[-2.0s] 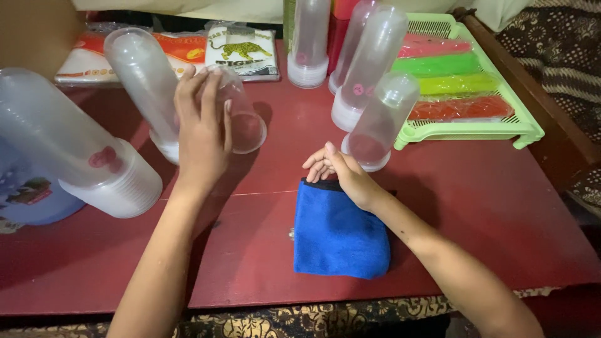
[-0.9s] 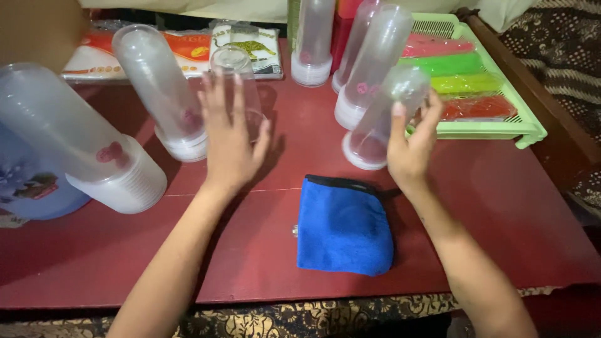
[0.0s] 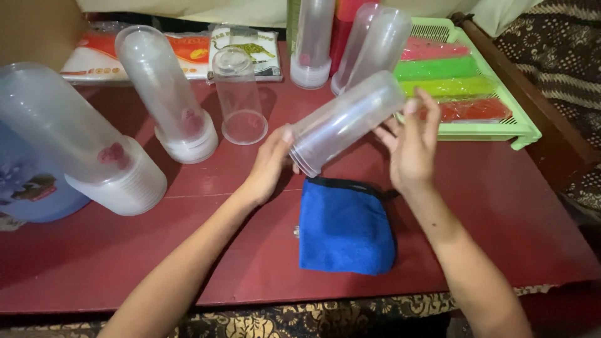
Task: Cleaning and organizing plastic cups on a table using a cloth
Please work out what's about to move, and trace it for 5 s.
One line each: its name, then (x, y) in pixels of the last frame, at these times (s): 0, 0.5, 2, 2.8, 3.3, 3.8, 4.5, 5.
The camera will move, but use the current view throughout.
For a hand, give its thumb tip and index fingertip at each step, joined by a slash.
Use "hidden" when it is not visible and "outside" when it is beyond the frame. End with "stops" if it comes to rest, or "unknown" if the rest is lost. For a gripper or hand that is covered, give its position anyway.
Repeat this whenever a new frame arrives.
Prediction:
blue cloth with black trim: (346, 227) (346, 227) (346, 227) (346, 227) (346, 227) (346, 227) (354, 186) (345, 195)
clear plastic cup: (340, 129) (353, 141) (338, 164) (335, 136) (290, 137) (279, 130) (291, 147) (333, 171)
clear plastic cup: (347, 124) (362, 137) (378, 116) stops
clear plastic cup: (351, 121) (366, 134) (379, 112) stops
left hand: (290, 131)/(300, 122) (308, 152)/(313, 124) (312, 163)/(311, 129) (315, 153)/(307, 105) (273, 113)/(270, 92) (299, 127)/(253, 67) (294, 121)/(277, 93) (327, 167)/(312, 105)
right hand: (414, 101)/(413, 90) (395, 124)/(388, 116) (340, 191)/(341, 138) (334, 171)/(384, 121) (310, 192)/(312, 157) (307, 241)/(295, 197) (401, 166)/(382, 148) (348, 169)/(383, 166)

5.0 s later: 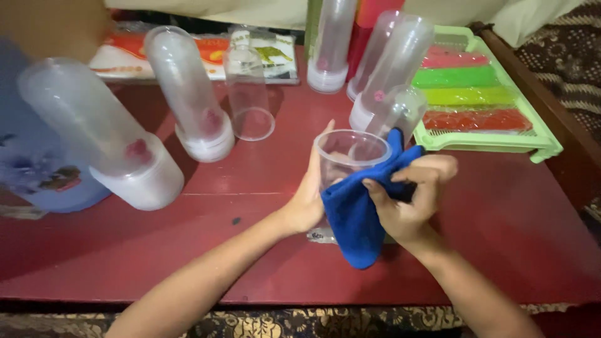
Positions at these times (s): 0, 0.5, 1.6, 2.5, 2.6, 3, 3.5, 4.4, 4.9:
blue cloth with black trim: (362, 205) (337, 186) (373, 191) (360, 181) (361, 180) (367, 175) (368, 171) (402, 165) (360, 190)
clear plastic cup: (347, 180) (314, 167) (346, 178) (342, 170) (343, 166) (350, 163) (353, 161) (352, 163) (329, 176)
left hand: (343, 177)/(328, 116) (319, 167)/(288, 123) (338, 179)/(318, 130) (348, 174)/(324, 146) (350, 175)/(321, 143) (345, 171)/(324, 132) (350, 175)/(327, 128) (344, 183)/(338, 138) (344, 207)/(348, 154)
right hand: (363, 179)/(398, 176) (340, 191)/(357, 148) (393, 166)/(396, 121) (367, 166)/(381, 133) (366, 167)/(377, 133) (371, 159)/(388, 124) (378, 164)/(402, 129) (404, 202)/(404, 158) (334, 236)/(348, 160)

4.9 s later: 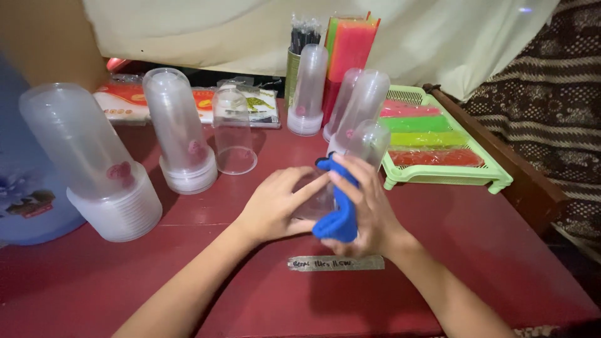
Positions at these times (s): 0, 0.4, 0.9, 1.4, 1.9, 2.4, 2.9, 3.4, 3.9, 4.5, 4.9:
blue cloth with black trim: (340, 202) (345, 201) (340, 199) (307, 218) (302, 228) (338, 212) (381, 177) (364, 194) (317, 254) stops
clear plastic cup: (312, 194) (298, 194) (304, 175) (286, 169) (293, 172) (301, 192) (305, 190) (277, 156) (265, 146) (316, 148) (321, 158)
left hand: (326, 224)/(329, 174) (326, 216)/(334, 179) (318, 195)/(292, 143) (263, 160)/(297, 155) (273, 161)/(312, 172) (277, 157)/(319, 182) (288, 158)/(300, 158) (275, 149)/(250, 124) (259, 144)/(232, 113) (271, 156)/(231, 120) (307, 176)/(313, 141)
right hand: (317, 249)/(329, 174) (328, 228)/(343, 164) (334, 232)/(331, 198) (288, 285)/(268, 244) (292, 257)/(290, 214) (334, 205)/(344, 173) (427, 176)/(420, 143) (386, 170)/(372, 159) (316, 208)/(319, 171) (326, 194)/(352, 152) (338, 187)/(336, 159)

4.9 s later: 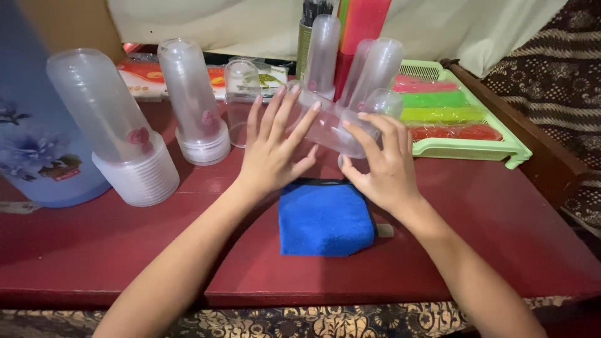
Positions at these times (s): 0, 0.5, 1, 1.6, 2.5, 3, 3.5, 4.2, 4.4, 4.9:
clear plastic cup: (329, 124) (278, 78) (258, 44) (254, 72) (261, 97) stops
left hand: (315, 144)/(321, 106) (270, 114)/(243, 72) (263, 90)/(222, 57) (265, 106)/(226, 82) (272, 126)/(236, 106) stops
right hand: (346, 154)/(343, 122) (321, 165)/(329, 135) (311, 181)/(309, 151) (309, 183)/(305, 153) (307, 184)/(302, 154) (308, 184)/(303, 155) (309, 184)/(304, 155) (307, 186)/(302, 158) stops

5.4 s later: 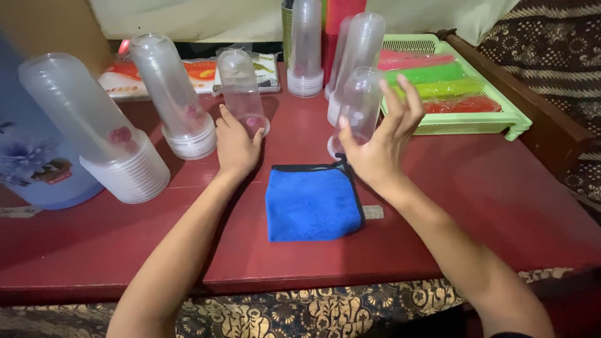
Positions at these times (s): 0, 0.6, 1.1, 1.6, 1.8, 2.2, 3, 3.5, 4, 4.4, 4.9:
clear plastic cup: (358, 113) (354, 117) (359, 112) (367, 100) (357, 105) (347, 111) (345, 115) (340, 121) (345, 121) (332, 120) (299, 98)
clear plastic cup: (359, 109) (355, 113) (360, 108) (372, 97) (361, 102) (350, 109) (347, 113) (339, 119) (348, 116) (415, 86) (374, 105)
left hand: (262, 134)/(220, 108) (261, 134)/(218, 108) (262, 134)/(215, 107) (270, 118)/(239, 85) (315, 161)/(287, 96) (321, 163)/(300, 104) (319, 167)/(289, 103) (313, 163)/(310, 123) (319, 167)/(298, 108) (312, 169)/(290, 108) (297, 149)/(264, 104)
right hand: (340, 116)/(376, 84) (349, 111)/(392, 85) (349, 109)/(390, 86) (392, 91)/(424, 79) (389, 91)/(411, 83) (368, 101)/(383, 91) (364, 105)/(375, 94) (350, 110)/(356, 101) (354, 108)/(374, 94) (403, 86)/(433, 80) (365, 105)/(402, 81)

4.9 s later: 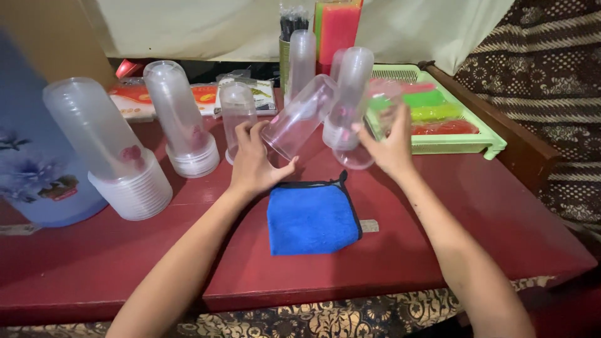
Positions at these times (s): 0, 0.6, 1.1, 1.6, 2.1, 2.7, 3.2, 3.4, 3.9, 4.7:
blue cloth with black trim: (313, 218) (313, 218) (313, 218) (313, 218) (304, 224) (328, 188) (406, 139) (404, 134) (330, 160) (338, 149)
clear plastic cup: (300, 117) (302, 113) (295, 102) (282, 96) (271, 90) (268, 104) (286, 107) (311, 125) (314, 170) (323, 143)
clear plastic cup: (369, 124) (342, 139) (331, 131) stops
left hand: (296, 164)/(266, 123) (301, 162)/(270, 125) (305, 142)/(283, 142) (302, 137)/(264, 125) (256, 122)/(253, 118) (289, 130)/(265, 124) (294, 130)/(269, 107) (290, 126)/(285, 109) (279, 119)/(321, 139) (293, 134)/(317, 149)
right hand: (358, 125)/(390, 104) (342, 146)/(361, 111) (335, 145)/(368, 97) (338, 154)/(340, 151) (297, 266)/(298, 222) (340, 151)/(329, 153) (419, 143)/(461, 118) (404, 154)/(447, 148) (327, 208)/(331, 148) (332, 152)/(352, 119)

